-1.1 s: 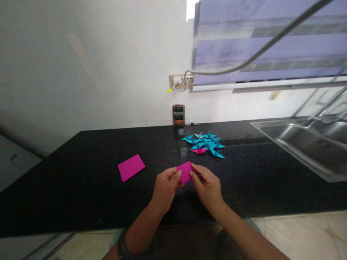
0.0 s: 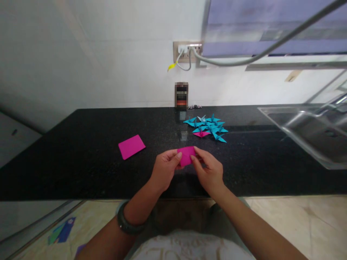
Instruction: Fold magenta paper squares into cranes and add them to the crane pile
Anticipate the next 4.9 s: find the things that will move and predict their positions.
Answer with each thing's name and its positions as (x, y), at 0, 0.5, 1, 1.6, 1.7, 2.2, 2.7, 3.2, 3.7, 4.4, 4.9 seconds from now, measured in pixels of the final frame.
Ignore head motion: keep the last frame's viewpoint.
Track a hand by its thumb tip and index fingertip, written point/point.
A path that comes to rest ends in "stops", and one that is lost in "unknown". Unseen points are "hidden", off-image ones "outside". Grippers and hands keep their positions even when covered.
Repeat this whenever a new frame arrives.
folded magenta origami paper: (186, 155) (185, 147) (186, 146) (188, 152) (189, 153) (189, 156) (187, 158) (189, 158) (188, 158) (188, 161) (191, 156)
left hand: (184, 154)/(187, 153) (185, 144)/(187, 144) (185, 144)/(188, 142) (187, 146)/(191, 150) (188, 147)/(191, 150) (189, 149)/(192, 152) (187, 151)/(190, 153) (188, 148)/(190, 153) stops
right hand: (194, 158)/(191, 149) (194, 150)/(191, 140) (194, 150)/(190, 140) (196, 151)/(189, 143) (197, 151)/(190, 144) (198, 157)/(190, 150) (196, 161)/(186, 154) (199, 160)/(190, 151) (198, 160)/(190, 152) (197, 165)/(188, 157) (188, 155)/(192, 161)

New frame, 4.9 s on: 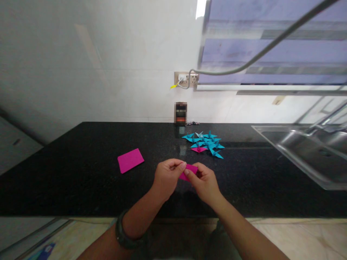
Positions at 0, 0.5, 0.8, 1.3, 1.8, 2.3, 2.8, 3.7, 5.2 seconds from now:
folded magenta origami paper: (188, 172) (185, 178) (188, 175) (184, 168) (185, 166) (184, 167) (185, 170) (183, 167) (186, 163)
left hand: (187, 164)/(187, 167) (188, 164)/(185, 170) (191, 172)/(190, 177) (185, 166)/(187, 171) (184, 166)/(189, 167) (188, 169)/(191, 169) (187, 170)/(189, 171) (188, 165)/(184, 172) (183, 164)/(188, 163)
right hand: (185, 171)/(189, 177) (188, 172)/(192, 181) (191, 165)/(189, 168) (193, 178)/(186, 172) (193, 170)/(190, 171) (192, 167)/(189, 170) (192, 166)/(191, 169) (186, 168)/(187, 174) (193, 168)/(190, 169)

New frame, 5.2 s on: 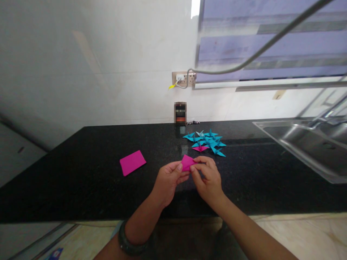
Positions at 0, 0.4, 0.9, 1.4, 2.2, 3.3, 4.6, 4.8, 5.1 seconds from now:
folded magenta origami paper: (187, 163) (187, 162) (186, 162) (188, 167) (187, 167) (187, 167) (184, 176) stops
left hand: (184, 164)/(189, 163) (190, 168)/(192, 161) (188, 166)/(190, 162) (188, 168)/(188, 165) (182, 162)/(183, 165) (181, 161)/(184, 160) (182, 165)/(184, 170) stops
right hand: (195, 168)/(191, 169) (195, 166)/(192, 170) (194, 167)/(193, 169) (187, 172)/(187, 163) (187, 170)/(192, 159) (187, 168)/(190, 166) (192, 178)/(183, 171) stops

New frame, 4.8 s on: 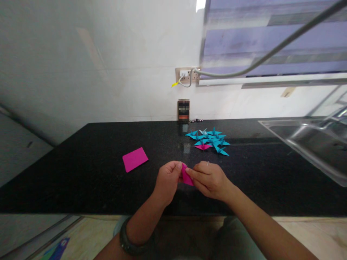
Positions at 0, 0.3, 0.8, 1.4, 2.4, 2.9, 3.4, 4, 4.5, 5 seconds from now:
folded magenta origami paper: (186, 176) (186, 178) (186, 173) (186, 175) (186, 155) (186, 148) (187, 151) (186, 151) (188, 153) (187, 154)
left hand: (184, 164)/(186, 170) (188, 166)/(186, 170) (185, 161)/(184, 166) (184, 162)/(184, 171) (186, 146)/(184, 152) (182, 143)/(181, 149) (188, 149)/(188, 151) (186, 149)/(185, 148) (186, 148)/(186, 148) (187, 149)/(188, 152)
right hand: (195, 177)/(185, 171) (194, 179)/(185, 173) (188, 171)/(189, 174) (185, 172)/(189, 177) (184, 155)/(189, 160) (182, 152)/(186, 154) (188, 147)/(190, 151) (187, 149)/(187, 149) (191, 150)/(190, 150) (187, 150)/(188, 149)

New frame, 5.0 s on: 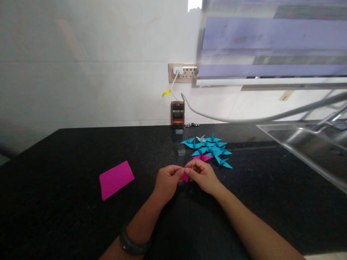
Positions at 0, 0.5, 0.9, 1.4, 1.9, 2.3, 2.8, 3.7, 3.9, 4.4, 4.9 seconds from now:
folded magenta origami paper: (185, 176) (184, 177) (182, 172) (181, 173) (185, 170) (186, 172) (186, 173) (185, 175) (184, 175) (183, 171) (185, 165)
left hand: (185, 169)/(186, 172) (183, 169)/(184, 178) (182, 165)/(184, 173) (184, 170)/(179, 173) (186, 169)/(185, 167) (185, 168)/(185, 164) (182, 166)/(183, 165) (183, 169)/(185, 175) (182, 169)/(184, 177) (185, 169)/(184, 175) (185, 169)/(184, 171)
right hand: (185, 170)/(186, 168) (185, 168)/(187, 173) (189, 164)/(187, 169) (185, 175)/(183, 173) (185, 169)/(189, 168) (186, 170)/(187, 167) (190, 168)/(190, 168) (184, 170)/(186, 172) (184, 170)/(186, 173) (186, 166)/(186, 171) (188, 163)/(189, 166)

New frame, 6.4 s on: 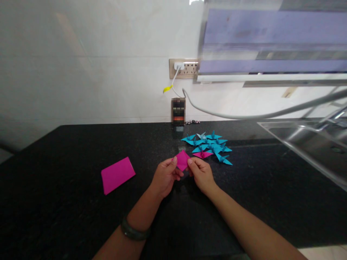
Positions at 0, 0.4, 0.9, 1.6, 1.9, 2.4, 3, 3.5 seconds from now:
folded magenta origami paper: (182, 160) (183, 159) (185, 158) (185, 159) (185, 160) (181, 163) (180, 166) (184, 170)
left hand: (179, 158)/(181, 164) (180, 160)/(185, 160) (183, 161)/(188, 158) (184, 163)/(187, 160) (186, 164)/(185, 159) (180, 159)/(184, 160) (177, 157)/(183, 162) (181, 161)/(187, 164)
right hand: (188, 161)/(186, 168) (191, 159)/(191, 154) (191, 158)/(189, 156) (190, 159)/(189, 160) (190, 161)/(187, 164) (188, 167)/(185, 167) (184, 169)/(183, 175) (182, 169)/(185, 162)

